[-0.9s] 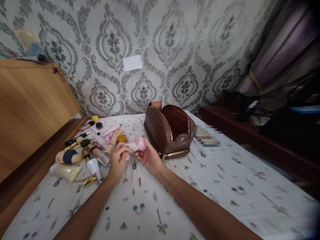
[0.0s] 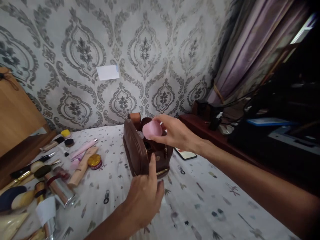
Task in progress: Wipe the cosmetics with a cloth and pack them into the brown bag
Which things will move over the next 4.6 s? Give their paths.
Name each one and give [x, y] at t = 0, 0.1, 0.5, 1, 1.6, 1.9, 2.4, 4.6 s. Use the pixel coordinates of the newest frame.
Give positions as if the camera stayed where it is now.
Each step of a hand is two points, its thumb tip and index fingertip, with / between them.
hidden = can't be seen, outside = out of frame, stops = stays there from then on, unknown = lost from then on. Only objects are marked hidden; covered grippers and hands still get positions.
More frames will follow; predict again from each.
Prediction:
round pink jar: [152, 130] [154, 136] [154, 140] [153, 145] [153, 151] [153, 151] hidden hidden
white wiping cloth: [134, 191] [141, 194] [159, 200] [159, 203] [160, 202] [160, 202] hidden hidden
left hand: [160, 181]/[154, 154] [159, 178]/[151, 151] [156, 188]/[159, 166] [156, 191]/[157, 165] [155, 192]/[157, 166] [155, 191]/[157, 166] [147, 195]/[153, 181] unknown
right hand: [152, 137]/[152, 125] [153, 141]/[153, 134] [153, 155]/[152, 153] [146, 160]/[145, 156] [160, 135]/[161, 141] [165, 136]/[163, 141] [163, 152]/[160, 155] [38, 198]/[35, 206]

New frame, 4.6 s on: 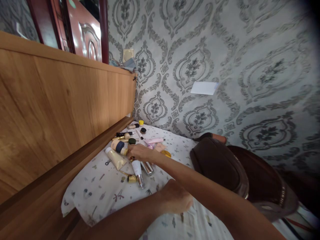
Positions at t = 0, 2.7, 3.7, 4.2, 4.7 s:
small gold and black bottle: [132, 157] [184, 178] [182, 178] [182, 178] [185, 179]
right hand: [132, 157]/[130, 160] [186, 173]/[185, 175] [186, 174]/[185, 175] [186, 173]/[186, 175] [193, 174]/[188, 172]

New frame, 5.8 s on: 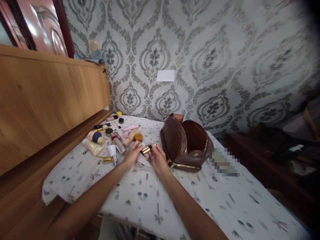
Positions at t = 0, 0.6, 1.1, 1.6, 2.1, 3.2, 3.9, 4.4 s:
small gold and black bottle: [148, 149] [151, 146] [151, 145] [145, 150] [146, 154] [155, 153] stops
right hand: [152, 145]/[153, 146] [152, 145]/[153, 145] [148, 147]/[151, 145] [143, 156]/[144, 149] [144, 159]/[144, 153] [159, 149]/[155, 154] [159, 149]/[156, 149] [160, 149]/[156, 150]

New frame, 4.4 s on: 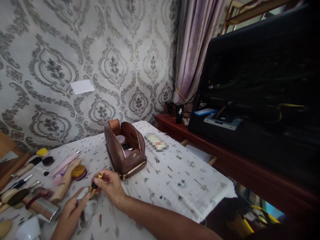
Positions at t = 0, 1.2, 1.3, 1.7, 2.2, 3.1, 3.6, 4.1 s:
white wiping cloth: [87, 207] [87, 204] [87, 205] [86, 201] [91, 200] [83, 193] [79, 190] [90, 203]
small gold and black bottle: [95, 185] [94, 184] [94, 183] [99, 182] [103, 177] [97, 182] [94, 186] [97, 185]
left hand: [93, 194]/[91, 197] [90, 191]/[91, 190] [90, 190]/[91, 189] [94, 187]/[94, 185] [96, 173]/[97, 176] unknown
right hand: [93, 180]/[95, 180] [94, 177]/[96, 176] [94, 176]/[97, 175] [101, 178]/[103, 176] [102, 181]/[102, 175] unknown

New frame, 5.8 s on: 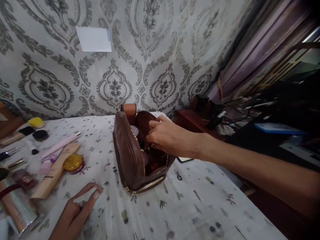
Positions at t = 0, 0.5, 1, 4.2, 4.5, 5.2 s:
white wiping cloth: [90, 203] [91, 203] [90, 205] [89, 201] [91, 195] [83, 201]
left hand: [101, 195]/[100, 193] [100, 195]/[100, 194] [100, 193]/[100, 195] [101, 195]/[103, 200] [101, 193]/[101, 196] [94, 201]/[97, 198]

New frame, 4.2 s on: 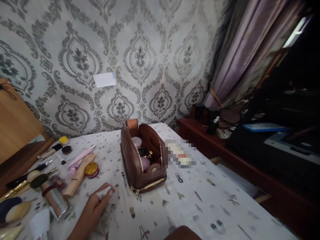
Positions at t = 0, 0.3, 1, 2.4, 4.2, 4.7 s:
white wiping cloth: [103, 195] [105, 191] [99, 195] [99, 193] [87, 207] hidden
white tube with silver cap: [41, 225] [41, 225] [41, 225] [41, 225] [93, 194] [81, 214]
left hand: [112, 189]/[113, 197] [112, 188]/[112, 194] [107, 193]/[109, 194] [105, 194]/[106, 196] [86, 180]/[90, 179] unknown

